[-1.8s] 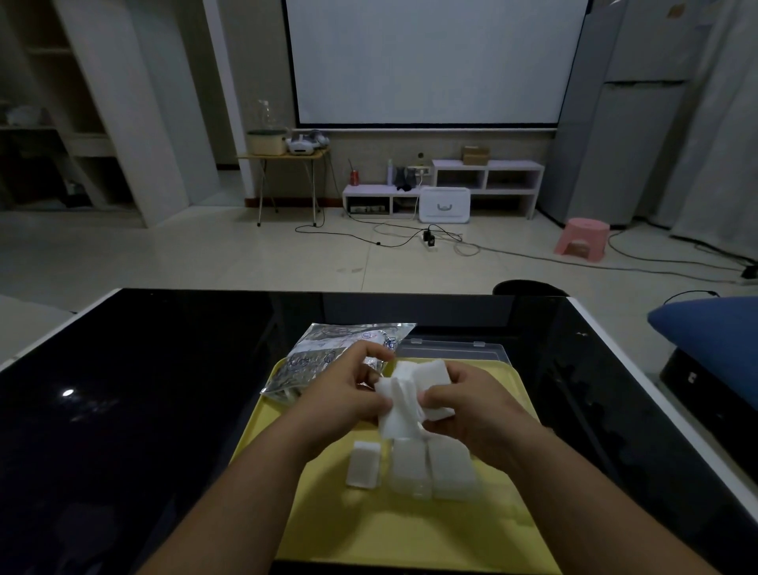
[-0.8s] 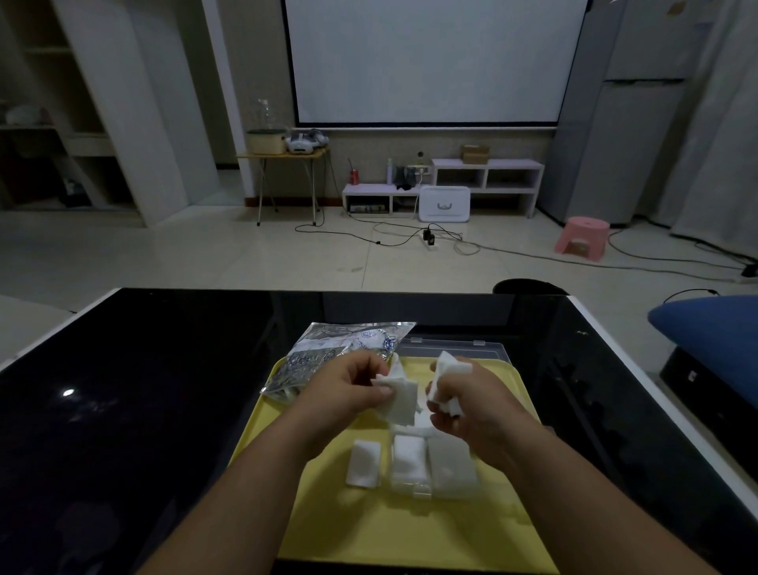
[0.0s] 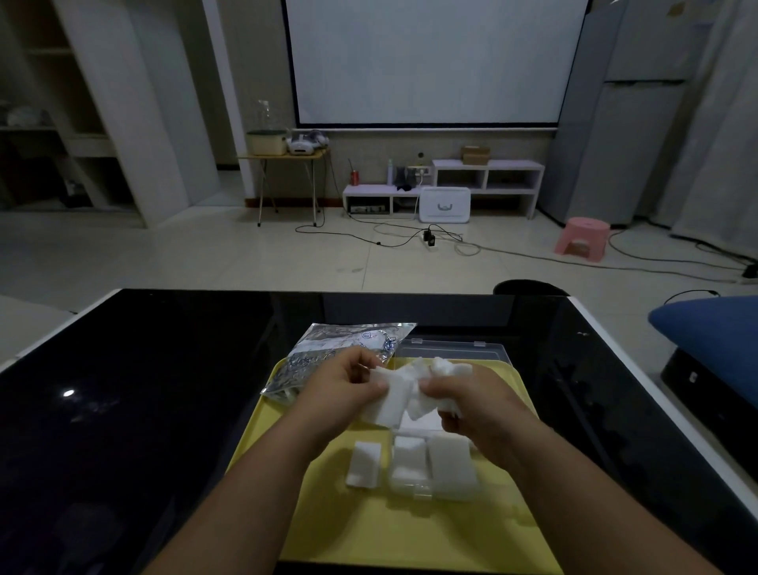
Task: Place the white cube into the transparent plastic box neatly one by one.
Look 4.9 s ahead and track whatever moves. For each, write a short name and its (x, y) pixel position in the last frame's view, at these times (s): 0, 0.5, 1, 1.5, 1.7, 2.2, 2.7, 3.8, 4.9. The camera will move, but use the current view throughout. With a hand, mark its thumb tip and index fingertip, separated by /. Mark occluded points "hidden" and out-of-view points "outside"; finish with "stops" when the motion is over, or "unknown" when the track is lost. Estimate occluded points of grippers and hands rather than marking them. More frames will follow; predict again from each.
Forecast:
stack of white cotton pads: (415, 390) (416, 379) (419, 385) (419, 379) (419, 375) (419, 375) (420, 375) (410, 383) (415, 384)
left hand: (381, 384)/(381, 374) (380, 384)/(379, 371) (390, 385)/(392, 374) (379, 380)/(365, 366) (378, 378)/(373, 371) (387, 381)/(392, 365) (399, 385)/(396, 360) (393, 392)/(389, 353) (384, 388)/(382, 370)
right hand: (419, 387)/(421, 383) (416, 371)/(418, 370) (415, 388)/(420, 379) (429, 374)/(427, 356) (424, 368)/(428, 353) (419, 369)/(422, 354) (427, 366)/(425, 357) (415, 373)/(421, 378) (422, 380)/(435, 371)

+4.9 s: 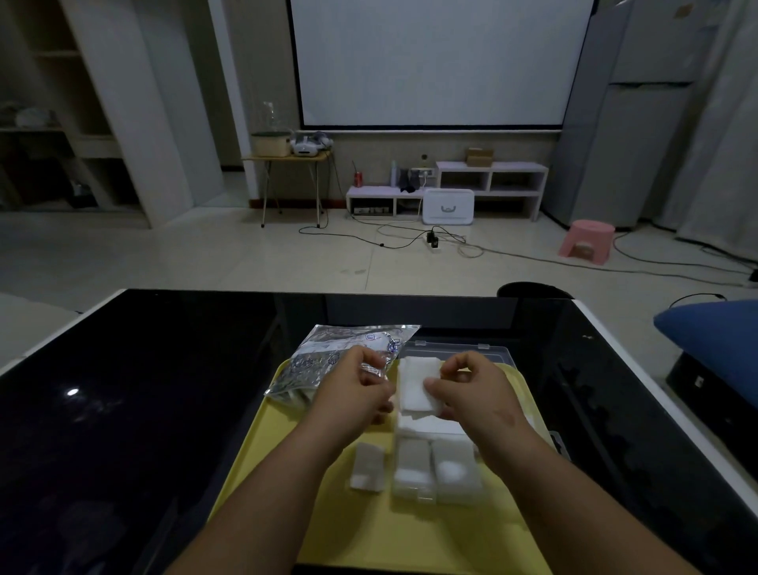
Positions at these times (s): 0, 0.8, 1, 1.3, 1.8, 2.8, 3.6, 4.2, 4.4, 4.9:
stack of white cotton pads: (419, 385) (421, 388) (422, 389) (422, 388) (420, 390) (429, 384) (456, 393) (495, 433) (497, 438) (496, 457)
small white cotton pad: (368, 467) (368, 467) (371, 473) (373, 472) (372, 480) (385, 409) hidden hidden hidden hidden
left hand: (388, 390)/(386, 372) (364, 478)/(365, 435) (358, 482)/(361, 442) (355, 479)/(369, 436) (352, 487)/(358, 453) (386, 407)/(380, 382) (431, 400)/(427, 389) (479, 427)/(469, 418) (482, 433)/(473, 426) (483, 440)/(479, 433)
right hand: (426, 381)/(439, 373) (427, 384)/(437, 376) (428, 384)/(437, 377) (428, 385)/(438, 376) (426, 386)/(437, 378) (436, 380)/(446, 371) (466, 393)/(476, 391) (510, 431)/(508, 424) (512, 438)/(510, 433) (512, 451)/(508, 452)

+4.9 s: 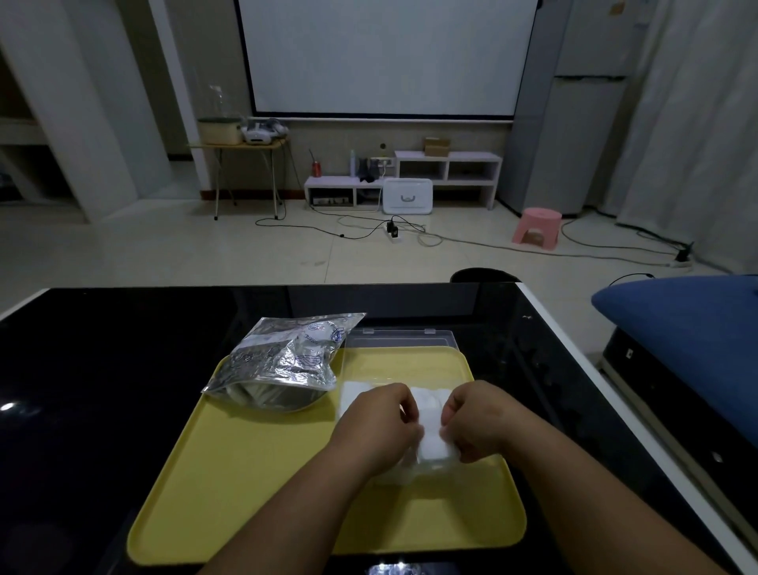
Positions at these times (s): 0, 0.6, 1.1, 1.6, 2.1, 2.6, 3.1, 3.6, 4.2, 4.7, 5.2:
stack of white cotton pads: (434, 436) (433, 446) (430, 450) stops
silver foil bag: (281, 360) (281, 360) (281, 360) (281, 360) (281, 360) (281, 360) (279, 356) (282, 367) (277, 341) (278, 339) (259, 326)
left hand: (420, 422)/(416, 415) (418, 433)/(419, 421) (424, 452)/(411, 445) (420, 410)/(411, 407) (326, 391)/(329, 394) (251, 415)/(262, 393) (267, 427)/(266, 386) (222, 380)/(222, 385) (218, 399)/(230, 385) (221, 383)/(233, 376) (217, 381)/(228, 371)
right hand: (447, 430)/(443, 430) (448, 440)/(441, 435) (449, 453)/(431, 435) (430, 416)/(433, 416) (403, 407)/(391, 403) (343, 402)/(323, 387) (314, 407)/(310, 367) (325, 362)/(318, 381) (329, 382)/(319, 360) (328, 377)/(317, 372) (335, 361)/(324, 358)

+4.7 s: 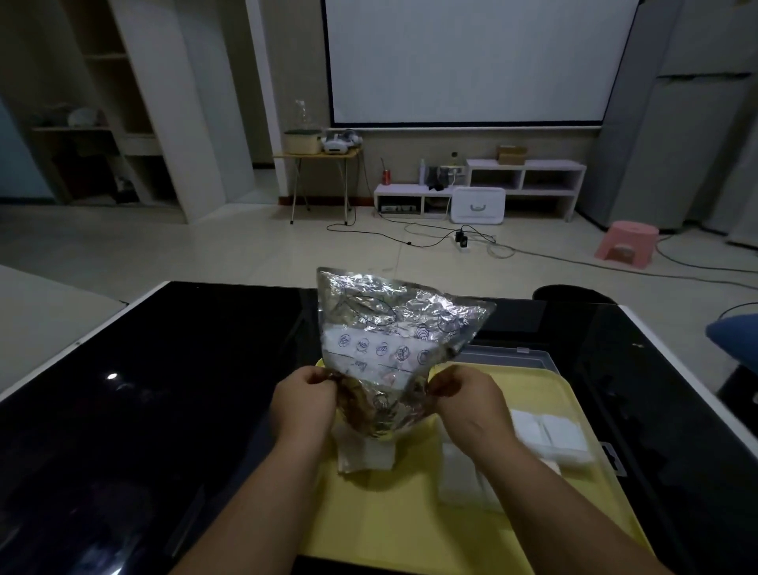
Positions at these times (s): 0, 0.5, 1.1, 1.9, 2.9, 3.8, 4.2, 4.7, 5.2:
silver foil bag: (388, 347) (375, 333) (388, 334) (388, 362) (393, 358) stops
white cotton pad bundle: hidden hidden hidden hidden (424, 377) (364, 365) stops
left hand: (329, 384)/(340, 378) (326, 381)/(336, 373) (339, 389)/(348, 368) (338, 377)/(345, 367) (389, 371)/(392, 367) (352, 367)/(353, 367) stops
right hand: (432, 390)/(424, 384) (441, 374)/(433, 371) (439, 396)/(422, 360) (414, 404)/(416, 395) (446, 393)/(436, 375) (388, 434)/(377, 408) (384, 430)/(377, 411) (367, 424)/(377, 423) (380, 428)/(372, 406)

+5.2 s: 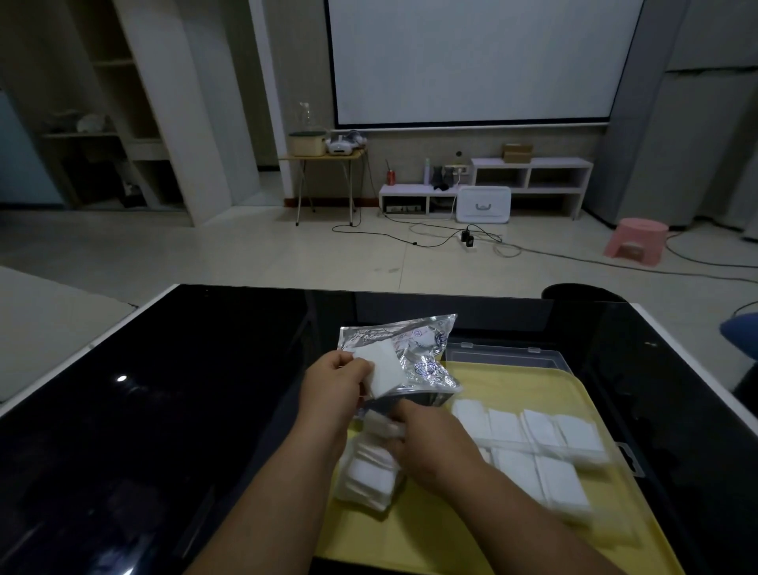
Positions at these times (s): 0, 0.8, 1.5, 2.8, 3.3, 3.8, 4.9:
white cotton pad bundle: (380, 368) (406, 366) (462, 383) (474, 389) (531, 398) (602, 439) (608, 497)
white cotton pad bundle: (383, 424) (463, 365) (467, 381) (478, 388) (532, 398) (602, 439) (606, 497)
left hand: (367, 367)/(368, 370) (394, 369)/(391, 369) (438, 387)/(440, 373) (457, 395)/(459, 380) (515, 394)/(509, 381) (581, 433)/(556, 407) (599, 484)/(587, 462)
right hand: (393, 430)/(384, 408) (463, 377)/(466, 363) (470, 391)/(477, 378) (480, 374)/(490, 373) (538, 387)/(551, 392) (605, 433)/(614, 432) (612, 494)/(605, 478)

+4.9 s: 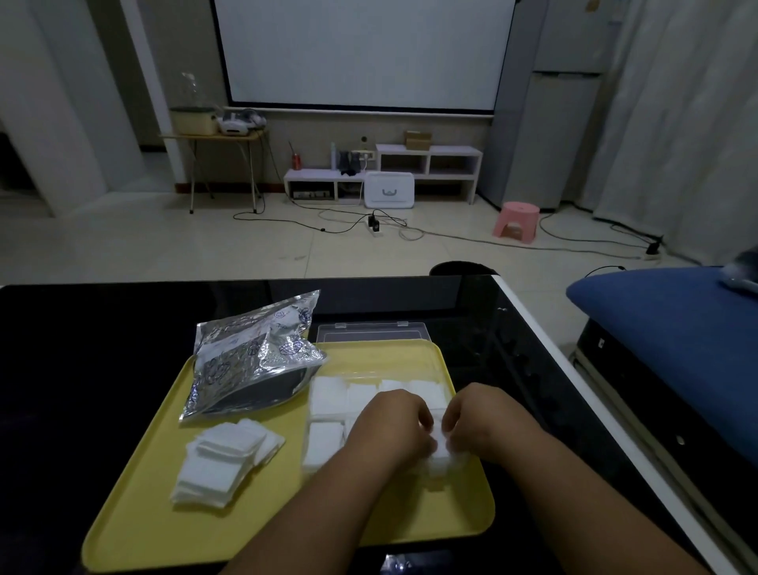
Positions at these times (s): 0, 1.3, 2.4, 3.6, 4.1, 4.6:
white cotton pad bundle: (231, 440) (231, 440) (231, 440) (277, 383) (276, 392) (293, 360)
white cotton pad bundle: (210, 473) (210, 473) (210, 473) (241, 453) (245, 446) (251, 384)
left hand: (437, 436)/(431, 418) (402, 408)/(393, 390) (219, 415)/(242, 408) (245, 461)/(239, 430) (238, 438)/(240, 432) (244, 385)/(245, 385)
right hand: (449, 442)/(447, 430) (428, 402)/(420, 387) (283, 410)/(277, 400) (295, 386)/(292, 355) (301, 395)/(289, 395) (321, 371)/(311, 375)

